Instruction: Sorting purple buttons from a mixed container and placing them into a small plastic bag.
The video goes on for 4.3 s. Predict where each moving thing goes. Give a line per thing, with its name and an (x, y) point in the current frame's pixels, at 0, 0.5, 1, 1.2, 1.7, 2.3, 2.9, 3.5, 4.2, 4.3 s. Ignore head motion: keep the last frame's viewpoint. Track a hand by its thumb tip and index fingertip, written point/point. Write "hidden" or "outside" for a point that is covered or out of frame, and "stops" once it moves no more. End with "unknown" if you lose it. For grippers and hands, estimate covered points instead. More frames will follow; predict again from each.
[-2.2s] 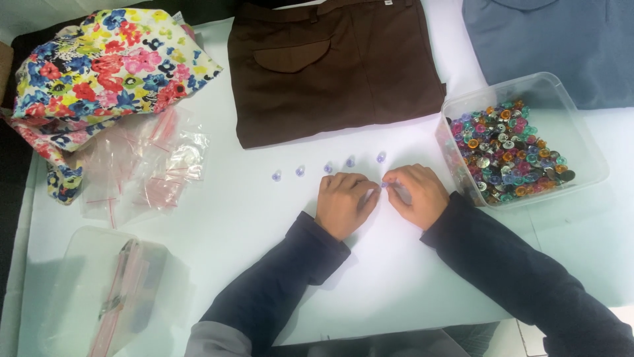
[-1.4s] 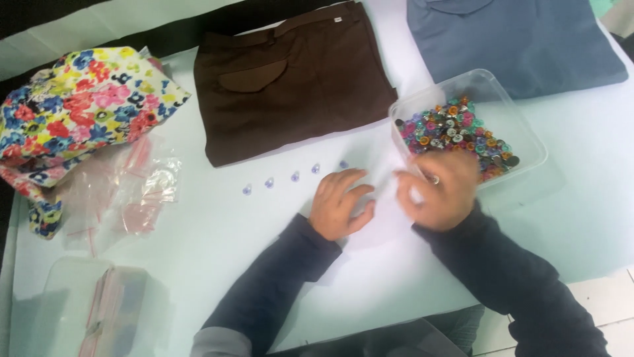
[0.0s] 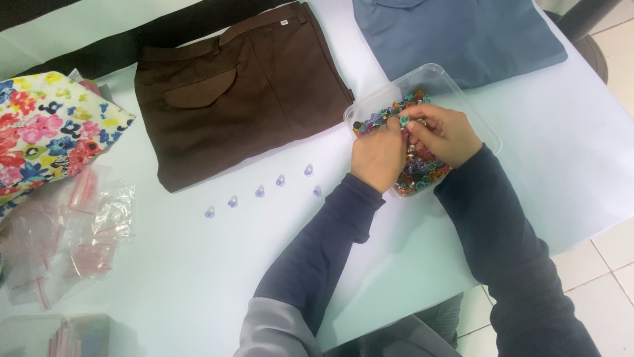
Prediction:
purple button: hidden hidden hidden hidden hidden (393, 128) (304, 215) (286, 201) stops
left hand: (398, 138)/(392, 134) (404, 137)/(395, 137) (413, 164)/(400, 151) (407, 171)/(400, 161) (403, 153)/(401, 153) (391, 138)/(392, 132) (304, 222)/(302, 217) (281, 209)/(279, 204) (286, 216)/(282, 205) (287, 216)/(282, 204)
right hand: (411, 126)/(404, 114) (419, 111)/(410, 101) (408, 155)/(408, 133) (418, 181)/(414, 156) (409, 156)/(411, 142) (394, 134)/(391, 124) (308, 220)/(301, 212) (313, 202)/(308, 187) stops

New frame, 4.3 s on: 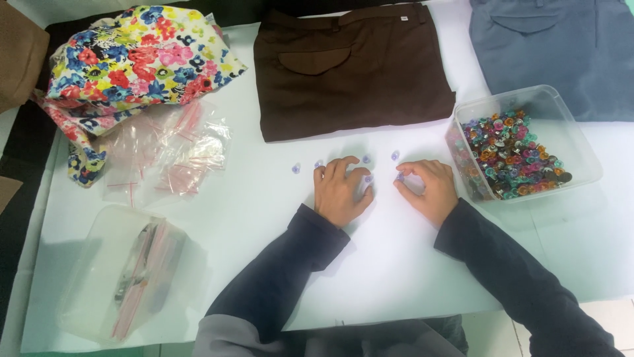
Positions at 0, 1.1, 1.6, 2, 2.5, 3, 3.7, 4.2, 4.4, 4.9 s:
purple button: hidden hidden hidden hidden hidden hidden hidden (519, 124) (505, 125) (463, 152)
left hand: (368, 187)/(366, 176) (386, 194)/(388, 177) (498, 152)/(499, 126) (473, 149)/(470, 144) (472, 148)/(473, 146) (502, 124)/(502, 112) (497, 133)/(505, 105) (491, 152)/(485, 142) (497, 134)/(505, 113) (463, 159)/(460, 147)
right hand: (394, 184)/(396, 171) (421, 194)/(417, 192) (505, 130)/(490, 117) (479, 158)/(470, 137) (490, 148)/(484, 141) (521, 117)/(519, 104) (529, 111)/(537, 109) (506, 123)/(522, 117) (509, 123)/(505, 116) (469, 152)/(466, 147)

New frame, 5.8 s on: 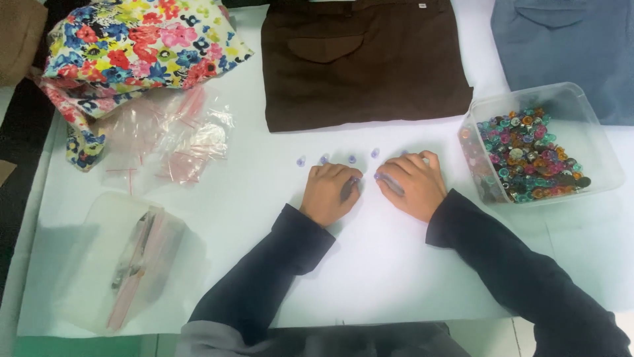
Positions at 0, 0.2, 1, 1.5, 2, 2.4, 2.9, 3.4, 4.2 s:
left hand: (355, 186)/(360, 178) (355, 186)/(360, 174) (356, 184)/(357, 179) (354, 179)/(353, 170) (358, 184)/(356, 178) (362, 185)/(357, 177) (422, 182)/(424, 172) (503, 154)/(502, 128) (505, 148)/(498, 136)
right hand: (379, 182)/(380, 172) (381, 185)/(383, 173) (405, 177)/(398, 166) (408, 177)/(399, 168) (404, 177)/(399, 167) (404, 177)/(400, 166) (527, 134)/(520, 125) (519, 138)/(515, 125) (525, 136)/(517, 124)

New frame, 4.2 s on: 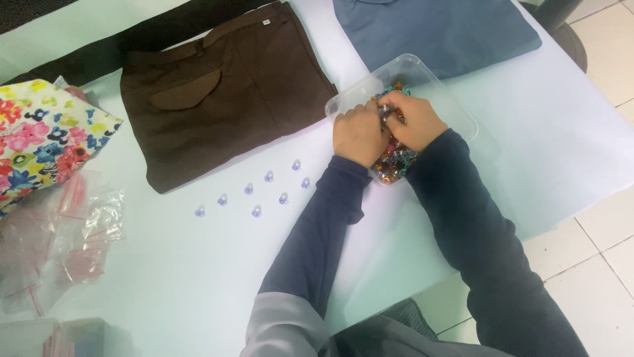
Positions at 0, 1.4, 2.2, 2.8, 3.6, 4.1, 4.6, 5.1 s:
purple button: hidden hidden (284, 174) (230, 216) (230, 223) stops
left hand: (381, 129)/(371, 121) (378, 112)/(360, 82) (286, 180)/(283, 173) (231, 226)/(228, 216) stops
right hand: (388, 115)/(378, 107) (382, 102)/(375, 88) (290, 176)/(281, 161) (240, 223)/(233, 209) (251, 218)/(245, 210) (274, 206)/(268, 191) (277, 201)/(273, 191) (302, 188)/(297, 178)

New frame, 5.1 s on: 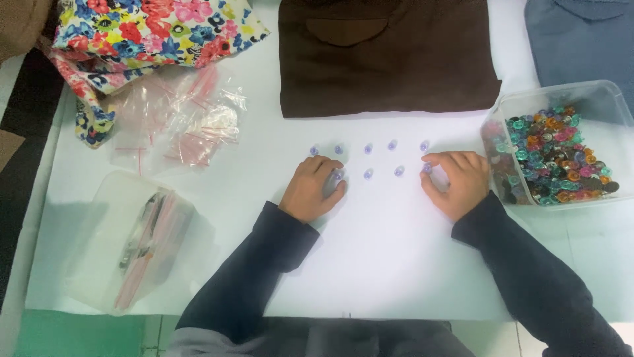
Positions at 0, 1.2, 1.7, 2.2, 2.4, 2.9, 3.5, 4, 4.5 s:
purple button: hidden hidden hidden hidden hidden (563, 145) (550, 148) (417, 186) (314, 168)
left hand: (344, 182)/(341, 167) (532, 192)/(540, 186) (517, 164)/(516, 161) (535, 158)/(531, 151) (537, 152)/(538, 145) (559, 155)/(562, 139) (554, 149)/(555, 138) (414, 189)/(415, 185) (317, 175)/(316, 166)
right hand: (422, 173)/(422, 161) (571, 146)/(564, 122) (526, 181)/(539, 139) (532, 149)/(536, 142) (562, 135)/(555, 130) (568, 140)/(566, 135) (552, 148)/(567, 126) (428, 197)/(424, 191) (339, 178)/(338, 164)

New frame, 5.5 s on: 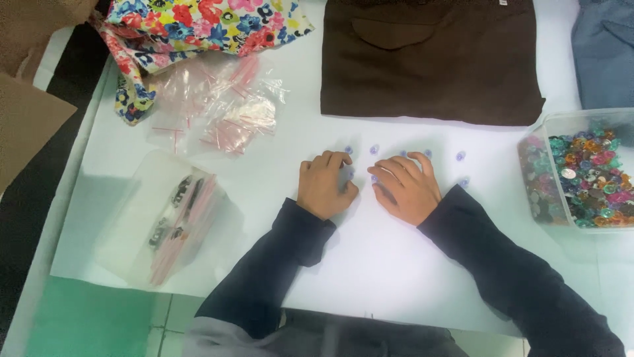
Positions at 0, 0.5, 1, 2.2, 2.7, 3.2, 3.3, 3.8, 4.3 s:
small clear zip bag: hidden hidden (248, 123) (281, 138) (338, 137) (330, 160) (332, 161) (341, 161) (341, 160)
left hand: (349, 184)/(348, 166) (257, 175)/(244, 158) (249, 134)/(238, 116) (307, 162)/(296, 159) (368, 176)/(355, 165) (359, 174)/(359, 154) (355, 178)/(354, 152) (356, 168)/(349, 141) (356, 167)/(351, 138)
right hand: (373, 185)/(372, 171) (294, 216)/(285, 205) (257, 131)/(257, 110) (295, 150)/(281, 149) (365, 164)/(360, 170) (364, 167)/(354, 176) (359, 166)/(351, 173) (356, 162)/(365, 155) (362, 159)/(366, 161)

